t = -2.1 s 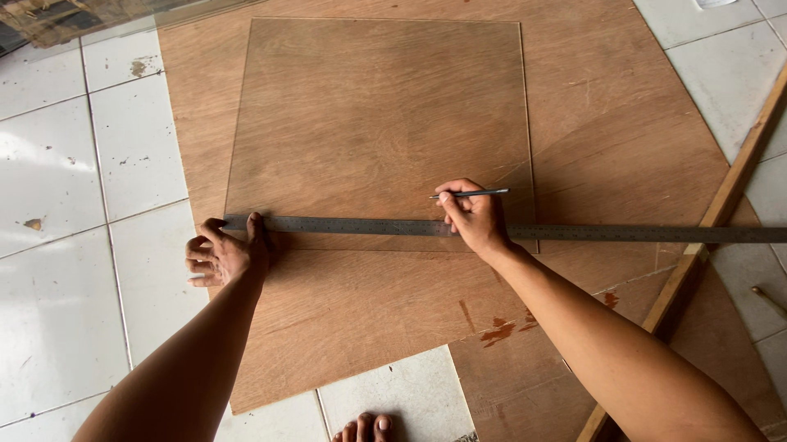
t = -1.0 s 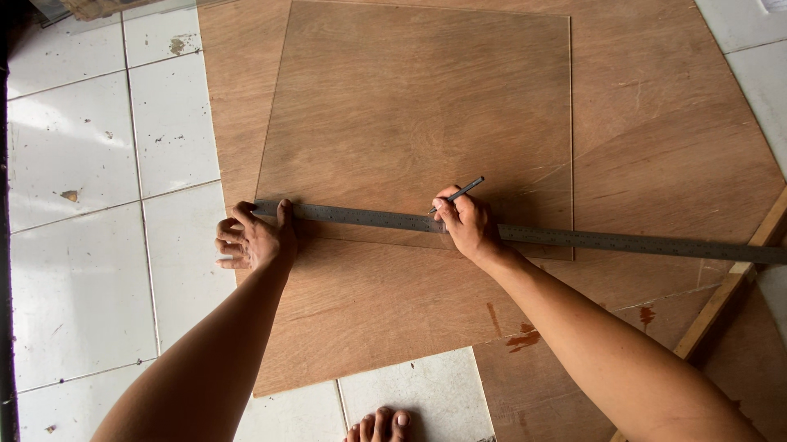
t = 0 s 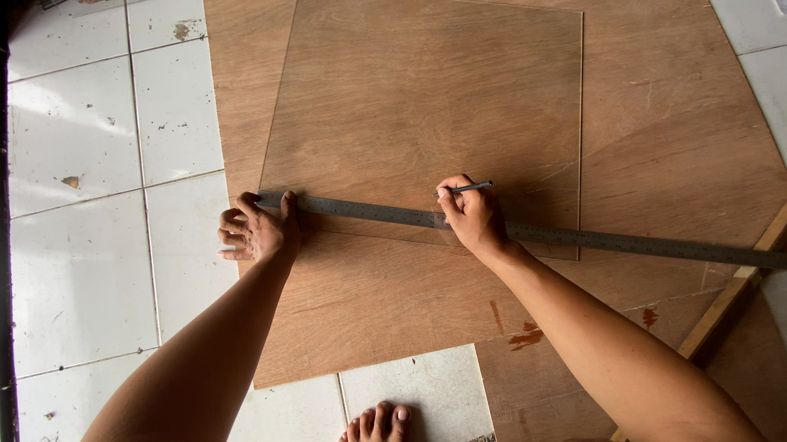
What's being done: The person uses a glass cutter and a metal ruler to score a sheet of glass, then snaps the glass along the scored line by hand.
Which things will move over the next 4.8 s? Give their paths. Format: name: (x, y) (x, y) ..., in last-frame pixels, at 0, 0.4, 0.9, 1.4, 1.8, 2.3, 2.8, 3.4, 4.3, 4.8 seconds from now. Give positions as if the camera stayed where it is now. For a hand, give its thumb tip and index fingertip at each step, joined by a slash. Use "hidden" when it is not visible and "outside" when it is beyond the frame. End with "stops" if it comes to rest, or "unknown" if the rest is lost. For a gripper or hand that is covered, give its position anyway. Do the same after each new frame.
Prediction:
long metal ruler: (519, 232) (517, 231) (515, 230) (515, 229) (515, 230) (515, 230) (517, 229) (547, 232) (576, 58) (547, 54)
thin black marker pen: (464, 189) (460, 188) (457, 187) (455, 186) (454, 188) (453, 190) (453, 184) (524, 229) (573, 68) (551, 64)
left hand: (289, 193)/(258, 204) (289, 194)/(258, 203) (289, 195)/(257, 204) (290, 193)/(257, 203) (290, 193)/(258, 203) (291, 194)/(259, 203) (288, 192)/(258, 202) (395, 243)/(390, 200) (329, 53)/(284, 61) (330, 44)/(275, 48)
right hand: (444, 191)/(441, 190) (436, 191)/(433, 193) (433, 192)/(434, 200) (433, 191)/(434, 201) (433, 191)/(434, 199) (433, 193)/(434, 203) (432, 189)/(434, 201) (510, 239)/(509, 214) (545, 71)/(541, 64) (526, 74)/(525, 55)

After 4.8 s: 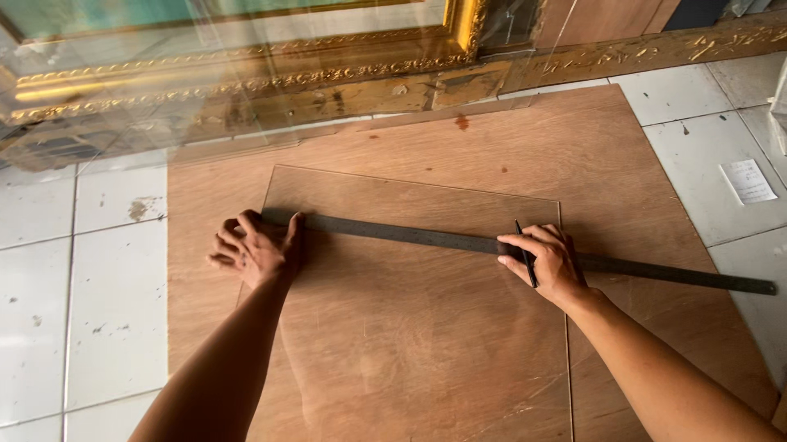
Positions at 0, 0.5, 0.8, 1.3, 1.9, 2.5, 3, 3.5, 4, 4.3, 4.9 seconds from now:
long metal ruler: (523, 250) (518, 253) (512, 252) (510, 252) (508, 250) (509, 251) (518, 253) (582, 289) hidden outside outside
thin black marker pen: (526, 254) (491, 216) (472, 213) (475, 215) (466, 215) (465, 217) (576, 230) (664, 307) hidden outside outside
left hand: (302, 219)/(243, 219) (300, 213)/(238, 219) (296, 213)/(235, 217) (297, 216)/(238, 220) (297, 216)/(243, 222) (297, 217)/(249, 224) (318, 235)/(273, 218) (413, 358)/(413, 286) (430, 362)/(421, 304) (495, 399)/(480, 344) outside
right hand: (503, 259)/(501, 241) (459, 206)/(447, 204) (442, 205)/(438, 198) (442, 211)/(437, 214) (434, 214)/(434, 222) (431, 214)/(434, 224) (526, 206)/(522, 206) (528, 273)/(538, 269) (695, 382)/(719, 421) outside outside

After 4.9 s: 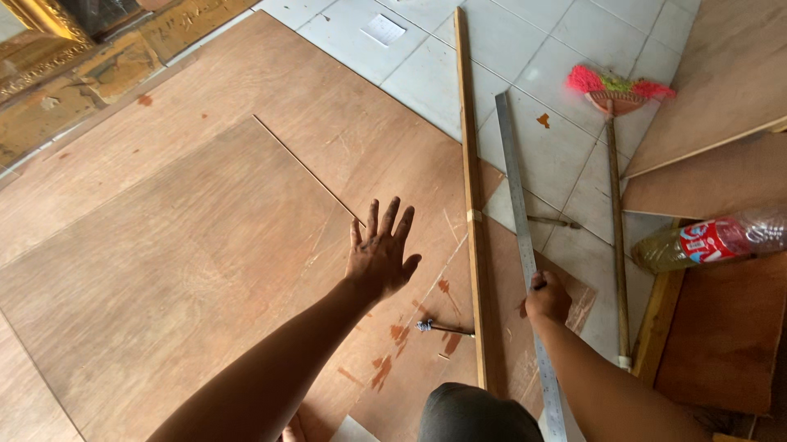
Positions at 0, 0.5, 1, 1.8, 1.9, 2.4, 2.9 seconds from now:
thin black marker pen: (539, 286) (559, 318) (592, 369) (592, 369) (592, 369) hidden hidden
long wooden strip with tape band: (473, 217) (473, 217) (476, 214) (381, 227) (364, 234) (329, 286) (320, 318)
left hand: (417, 262)/(410, 211) (401, 290)/(393, 242) (379, 290)/(367, 243) (349, 242)/(326, 227) (342, 227)/(330, 223) (303, 253)/(295, 246) (221, 323)/(188, 308)
right hand: (529, 276)/(530, 277) (549, 281)/(572, 272) (462, 254)/(481, 249) (377, 277)/(385, 275) (363, 289)/(372, 286) (345, 339)/(359, 315) (337, 362)/(350, 337)

